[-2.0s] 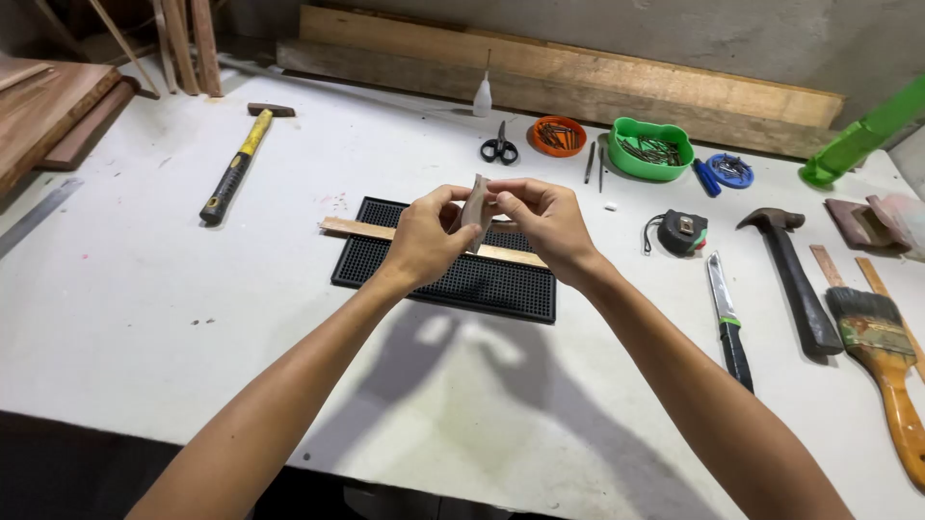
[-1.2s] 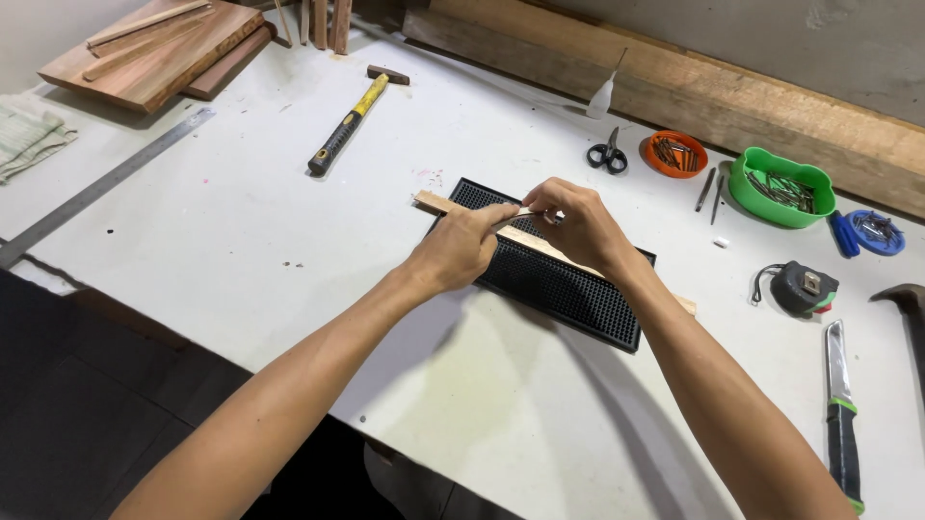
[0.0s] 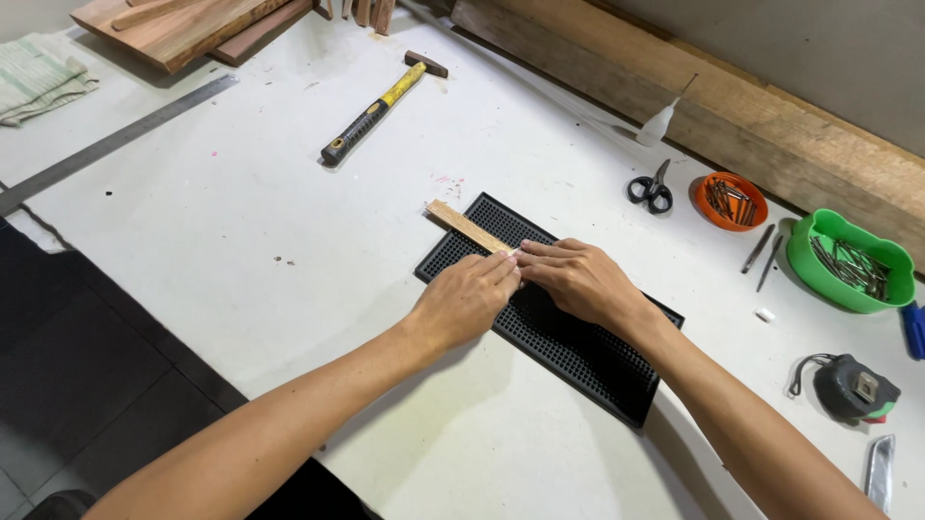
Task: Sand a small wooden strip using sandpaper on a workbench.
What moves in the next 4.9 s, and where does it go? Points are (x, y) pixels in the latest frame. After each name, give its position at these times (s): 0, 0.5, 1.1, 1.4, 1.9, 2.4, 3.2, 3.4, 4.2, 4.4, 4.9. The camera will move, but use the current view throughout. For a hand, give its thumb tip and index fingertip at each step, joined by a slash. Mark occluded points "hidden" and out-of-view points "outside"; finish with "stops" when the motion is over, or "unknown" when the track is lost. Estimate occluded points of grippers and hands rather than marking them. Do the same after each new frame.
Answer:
folded piece of sandpaper: (516, 260) (482, 246) (517, 262) (468, 232) (541, 280) (527, 262) (537, 278) (583, 302) (468, 231) (490, 239) (625, 312)
left hand: (501, 283)/(511, 267) (466, 265)/(474, 257) (501, 277)/(505, 270) (452, 245)/(461, 238) (526, 297)/(526, 293) (511, 276)/(513, 274) (521, 292)/(520, 294) (568, 319)/(566, 319) (449, 242)/(457, 239) (472, 252)/(477, 250) (609, 326)/(611, 321)
right hand: (533, 282)/(517, 269) (493, 265)/(484, 255) (543, 283)/(522, 273) (488, 249)/(474, 241) (562, 301)/(545, 290) (552, 285)/(534, 276) (565, 301)/(544, 291) (615, 329)/(589, 315) (482, 247)/(473, 239) (506, 259)/(495, 251) (648, 343)/(627, 326)

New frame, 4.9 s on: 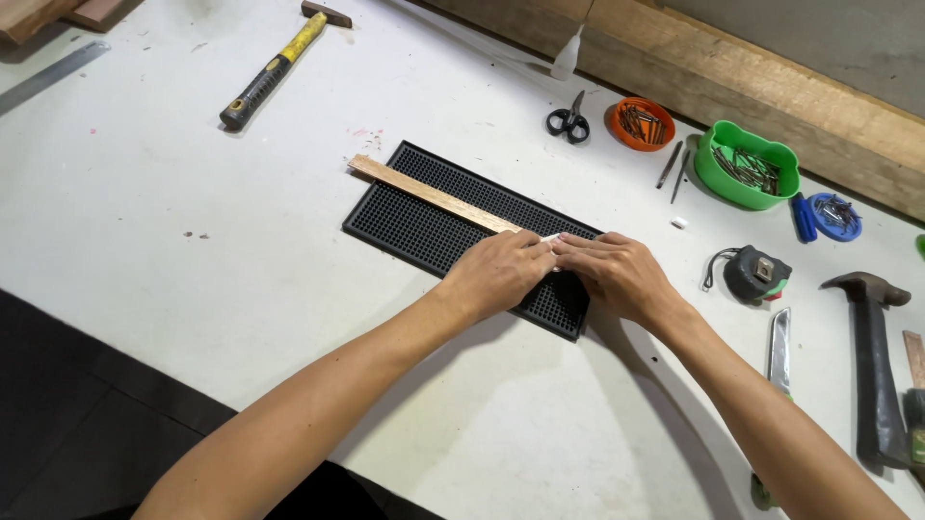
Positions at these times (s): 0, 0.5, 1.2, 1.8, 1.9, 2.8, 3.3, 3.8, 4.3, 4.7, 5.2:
folded piece of sandpaper: (554, 247) (452, 212) (446, 211) (476, 220) (449, 213) (496, 235) (416, 182) (377, 130) (496, 207) (549, 237) (589, 257)
left hand: (539, 262)/(541, 257) (435, 225)/(447, 215) (428, 225)/(440, 215) (456, 238)/(462, 234) (429, 234)/(438, 224) (478, 243)/(480, 247) (393, 200)/(410, 186) (353, 118)/(370, 116) (478, 206)/(494, 207) (530, 225)/(553, 232) (560, 250)/(587, 260)
right hand: (580, 275)/(558, 260) (477, 233)/(461, 224) (475, 231)/(455, 223) (508, 246)/(480, 234) (477, 236)/(455, 225) (524, 260)/(500, 248) (442, 203)/(424, 196) (398, 141)/(396, 106) (515, 216)/(517, 200) (555, 262)/(555, 244) (580, 296)/(595, 267)

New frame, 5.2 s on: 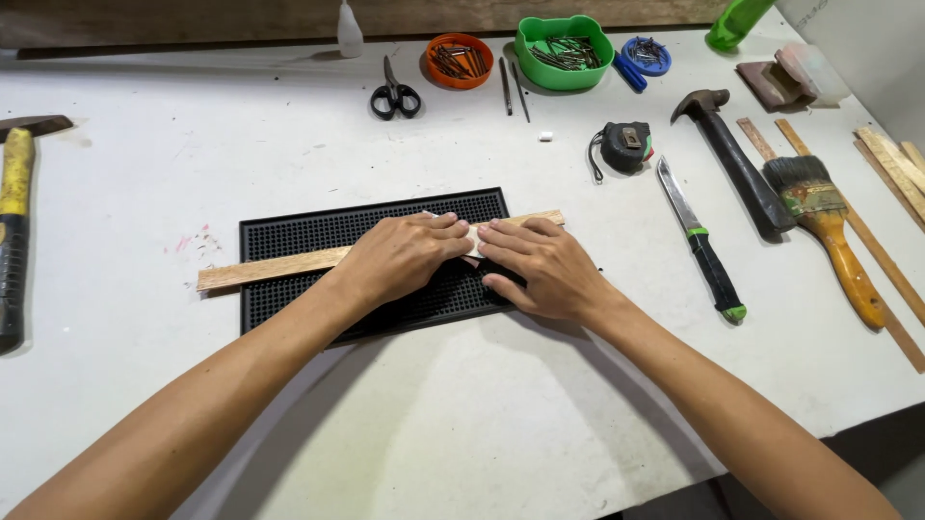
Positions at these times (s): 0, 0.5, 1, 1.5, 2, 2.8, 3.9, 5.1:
folded piece of sandpaper: (471, 238) (456, 241) (523, 218) (480, 231) (335, 244) (415, 236) (334, 248) (476, 229)
left hand: (442, 247)/(470, 240) (431, 254)/(458, 237) (502, 229)/(528, 216) (458, 246)/(484, 226) (317, 266)/(339, 243) (398, 249)/(414, 232) (316, 264)/(335, 245) (462, 240)/(477, 225)
right hand: (486, 280)/(482, 245) (461, 293)/(467, 243) (534, 260)/(537, 223) (488, 279)/(490, 234) (348, 292)/(345, 245) (438, 279)/(427, 238) (369, 288)/(348, 246) (500, 265)/(487, 230)

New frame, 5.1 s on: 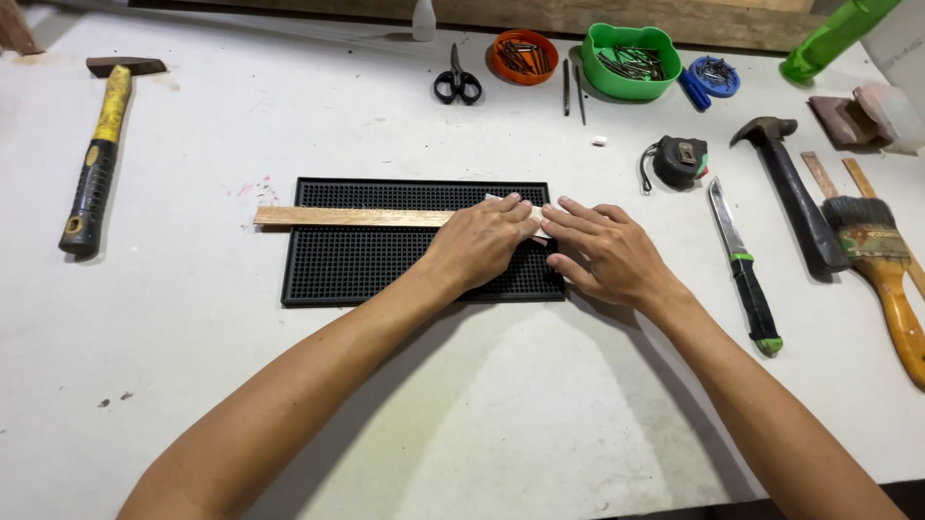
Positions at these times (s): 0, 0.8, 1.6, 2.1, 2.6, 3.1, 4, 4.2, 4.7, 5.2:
folded piece of sandpaper: (533, 221) (506, 229) (504, 222) (350, 210) (345, 209) (509, 181) (658, 204) (648, 200) (631, 193) (631, 193)
left hand: (517, 229)/(535, 217) (495, 242)/(515, 225) (491, 238)/(510, 221) (318, 232)/(336, 211) (303, 221)/(323, 203) (481, 182)/(481, 173) (658, 189)/(666, 189) (645, 197)/(658, 183) (493, 220)/(494, 201) (384, 220)/(377, 210)
right hand: (551, 260)/(544, 223) (527, 273)/(525, 228) (524, 266)/(522, 224) (353, 252)/(348, 214) (344, 229)/(339, 207) (537, 189)/(539, 159) (701, 202)/(712, 174) (701, 196)/(710, 172) (560, 193)/(569, 180) (443, 225)/(442, 213)

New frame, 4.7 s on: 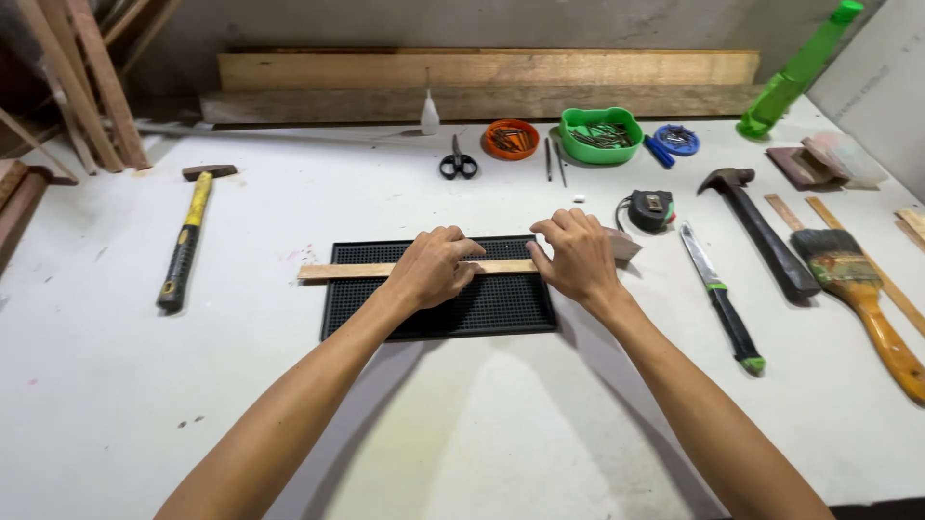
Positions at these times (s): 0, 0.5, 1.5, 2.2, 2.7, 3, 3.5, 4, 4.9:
folded piece of sandpaper: (616, 244) (616, 244) (616, 244) (616, 244) (599, 255) (606, 261) (609, 228) (515, 221) (324, 266)
thin wooden strip: (448, 269) (431, 272) (436, 273) (453, 299) (448, 307) (448, 307) (448, 307) (448, 307) (431, 296)
left hand: (478, 270)/(478, 255) (389, 278)/(383, 271) (393, 288)/(392, 278) (432, 298)/(432, 266) (564, 269)/(567, 239) (590, 268)/(589, 248) (598, 227)/(600, 221) (505, 228)/(497, 213) (294, 274)/(306, 263)
right hand: (532, 244)/(538, 233) (437, 278)/(436, 269) (453, 285)/(451, 279) (520, 283)/(515, 255) (608, 282)/(609, 237) (621, 281)/(620, 254) (626, 247)/(627, 210) (536, 230)/(531, 212) (351, 301)/(347, 287)

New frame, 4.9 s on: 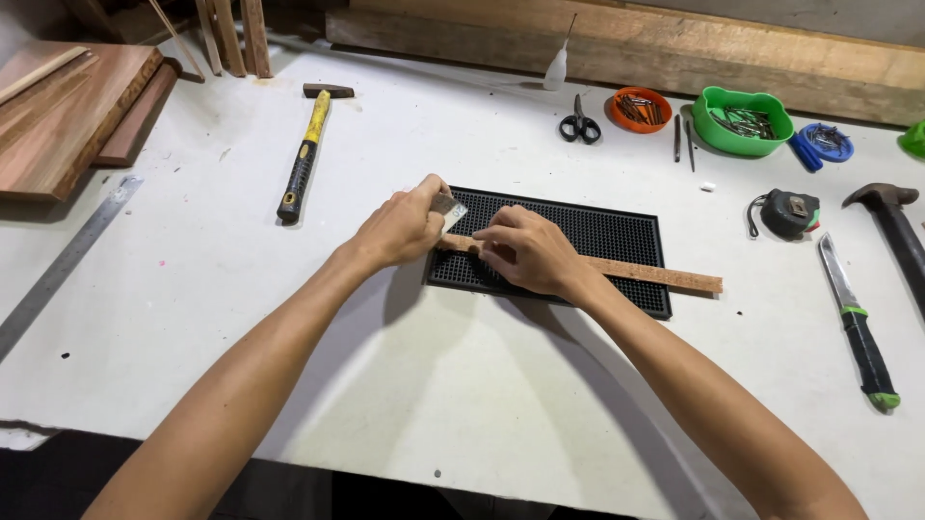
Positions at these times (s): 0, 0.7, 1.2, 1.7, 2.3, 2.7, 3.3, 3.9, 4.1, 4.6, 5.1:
folded piece of sandpaper: (447, 211) (489, 242) (466, 240) (434, 238) (441, 236) (489, 250) (631, 271) (511, 249) (485, 246) (590, 271) (595, 274)
thin wooden strip: (556, 263) (562, 272) (567, 268) (554, 270) (555, 271) (568, 273) (554, 270) (562, 267) (566, 269) (564, 274) (574, 276)
left hand: (434, 214)/(444, 205) (497, 246)/(487, 233) (475, 237)/(463, 231) (446, 231)/(433, 225) (453, 234)/(440, 226) (498, 249)/(485, 240) (629, 270)/(616, 259) (515, 244)/(503, 235) (488, 243)/(476, 238) (597, 264)/(586, 255) (566, 313)/(575, 283)
right hand: (483, 253)/(480, 237) (496, 273)/(500, 261) (493, 280)/(499, 263) (486, 283)/(507, 273) (494, 285)/(502, 270) (507, 287)/(511, 271) (621, 308)/(628, 281) (505, 293)/(519, 256) (479, 295)/(495, 254) (585, 321)/(598, 277) (591, 326)/(599, 277)

